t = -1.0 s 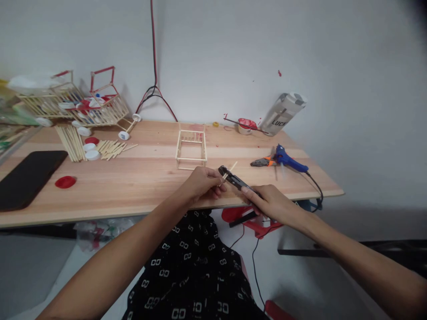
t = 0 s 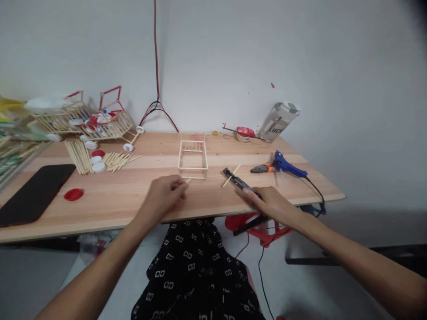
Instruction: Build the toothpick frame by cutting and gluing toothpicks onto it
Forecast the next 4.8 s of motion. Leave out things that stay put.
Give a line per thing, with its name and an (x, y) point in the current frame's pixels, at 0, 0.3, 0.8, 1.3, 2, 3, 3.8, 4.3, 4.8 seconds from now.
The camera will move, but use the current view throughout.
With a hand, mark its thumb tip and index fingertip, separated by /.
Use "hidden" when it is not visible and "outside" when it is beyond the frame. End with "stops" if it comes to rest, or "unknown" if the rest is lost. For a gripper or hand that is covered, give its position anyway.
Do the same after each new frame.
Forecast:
black cutting pliers: (242, 185) (240, 176) (239, 184) (236, 186) (251, 186) (254, 184) (253, 185) (254, 183) (262, 179)
short wooden stick: (187, 181) (135, 157) hidden hidden hidden hidden hidden hidden hidden
thin wooden stick: (232, 176) (231, 166) (229, 175) (227, 176) (205, 183) hidden hidden hidden hidden
left hand: (187, 186)/(186, 193) (134, 161)/(132, 165) (219, 188)/(217, 186) (219, 185)/(221, 190) (206, 185)/(207, 187) (198, 177)/(199, 177) (199, 176)/(200, 178) (199, 177)/(200, 178) (225, 177)/(224, 181)
right hand: (243, 190)/(253, 206) (240, 181)/(250, 198) (239, 191)/(243, 203) (235, 190)/(248, 206) (252, 186)/(257, 207) (254, 182)/(253, 204) (252, 183)/(253, 203) (253, 182)/(254, 204) (267, 177)/(253, 195)

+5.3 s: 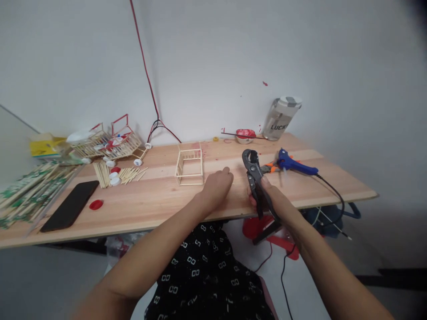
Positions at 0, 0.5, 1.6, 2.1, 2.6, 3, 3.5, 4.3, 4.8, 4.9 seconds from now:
black cutting pliers: (256, 178) (226, 164) (188, 151) (188, 151) (188, 151) (188, 151) (188, 151) (188, 151) (216, 158) (216, 158)
thin wooden stick: hidden (188, 187) (174, 149) (168, 146) (169, 154) (169, 156) (169, 158) (171, 148) (166, 146) (166, 146)
left hand: (225, 181)/(228, 183) (186, 190)/(186, 193) (172, 149)/(174, 150) (168, 146)/(172, 149) (165, 145)/(171, 154) (168, 148)/(169, 159) (168, 149)/(168, 162) (172, 149)/(174, 160) (169, 148)/(174, 153) (169, 148)/(174, 152)
right hand: (261, 176)/(246, 191) (223, 164)/(229, 177) (188, 143)/(183, 142) (175, 148)/(177, 154) (174, 160)/(174, 161) (174, 161)/(173, 164) (171, 163)/(173, 168) (174, 157)/(174, 163) (221, 163)/(229, 162) (225, 162)/(228, 162)

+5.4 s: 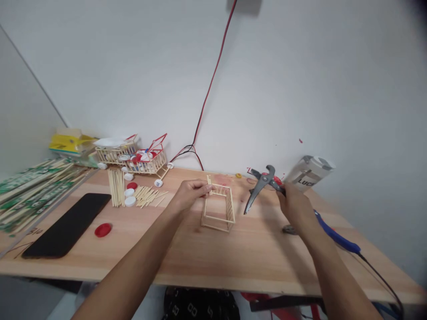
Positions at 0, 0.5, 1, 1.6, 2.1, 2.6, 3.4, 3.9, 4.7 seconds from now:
black cutting pliers: (272, 183) (238, 166) (244, 171) (244, 200) (221, 180) (213, 176) (233, 195) (233, 199) (231, 203)
wooden toothpick frame: (219, 207) (219, 207) (219, 207) (217, 206) (200, 191) (195, 184) (197, 180) stops
thin wooden stick: (209, 180) (221, 197) (209, 190) (199, 184) (183, 172) (180, 166) (210, 188) (214, 192) (212, 195)
left hand: (215, 187)/(214, 190) (228, 203)/(230, 209) (237, 212)/(235, 217) (206, 185)/(204, 188) (191, 175)/(188, 177) (186, 167)/(183, 169) (213, 191)/(211, 199) (217, 195)/(217, 202) (215, 197)/(215, 202)
right hand: (277, 191)/(276, 192) (242, 174)/(240, 170) (234, 181)/(236, 174) (235, 204)/(237, 201) (214, 183)/(215, 182) (207, 176)/(208, 179) (229, 205)/(221, 205) (231, 214)/(224, 210) (230, 216)/(227, 214)

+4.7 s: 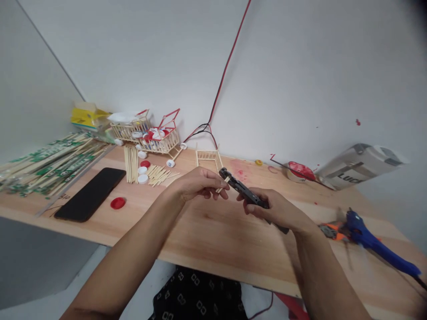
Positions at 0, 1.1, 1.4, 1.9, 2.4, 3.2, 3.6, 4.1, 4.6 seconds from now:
black cutting pliers: (248, 195) (259, 178) (261, 179) (272, 177) stops
thin wooden stick: (225, 182) (238, 192) (238, 194) (246, 188) (246, 189) (246, 188) (249, 184) (248, 183) (248, 187)
left hand: (228, 185)/(228, 190) (244, 195)/(241, 202) (245, 191)/(243, 202) (246, 194)/(244, 200) (245, 195)/(242, 199) (247, 195)/(242, 201) (246, 193)/(242, 199) (246, 191)/(244, 196) (245, 195)/(244, 200)
right hand: (245, 208)/(240, 204) (241, 186)/(244, 182) (243, 184)/(247, 182) (253, 180)/(255, 180) (252, 181)/(254, 181) (252, 181)/(255, 180) (257, 177)/(255, 178) (251, 179)/(255, 178) (253, 181)/(254, 178)

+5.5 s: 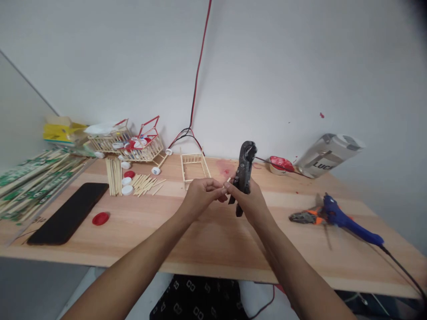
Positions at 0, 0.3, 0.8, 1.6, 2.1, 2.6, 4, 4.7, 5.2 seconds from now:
black cutting pliers: (244, 175) (244, 176) (247, 204) (245, 205) (244, 207) (245, 209) (243, 212) (242, 215) (240, 215)
thin wooden stick: (227, 183) (224, 181) (225, 185) (223, 188) (223, 191) (225, 194) (226, 198) (224, 200) (223, 202)
left hand: (230, 190)/(226, 193) (227, 188)/(223, 193) (226, 192)/(224, 197) (225, 195)/(222, 199) (225, 197)/(220, 202) (226, 200)/(222, 204) (228, 205)/(223, 207) (227, 208)/(222, 209) (226, 211)/(221, 211)
right hand: (226, 183)/(231, 179) (230, 180)/(230, 179) (240, 209)/(234, 214) (236, 210)/(238, 218) (236, 213)/(242, 224) (238, 216)/(244, 225) (236, 216)/(247, 232) (235, 217)/(248, 238) (234, 217)/(249, 235)

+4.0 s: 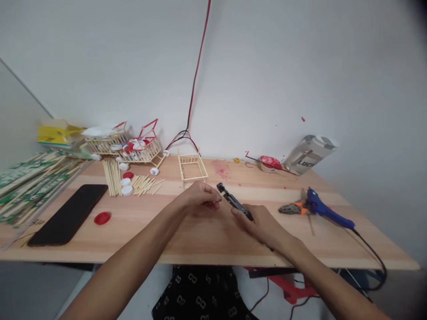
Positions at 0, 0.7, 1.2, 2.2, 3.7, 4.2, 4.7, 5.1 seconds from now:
black cutting pliers: (238, 205) (237, 208) (235, 209) (237, 206) (239, 201) (257, 167) (245, 171) (236, 174)
thin wooden stick: (222, 194) (221, 196) (220, 198) (220, 195) hidden (213, 198) stops
left hand: (225, 199)/(220, 202) (224, 203)/(219, 204) (223, 205)/(218, 206) (225, 201)/(218, 202) (223, 200)/(216, 202) (213, 197)/(213, 200) stops
right hand: (232, 209)/(242, 223) (231, 210)/(243, 228) (230, 210)/(244, 226) (232, 208)/(243, 223) (237, 204)/(248, 223) (270, 158)/(247, 170) unknown

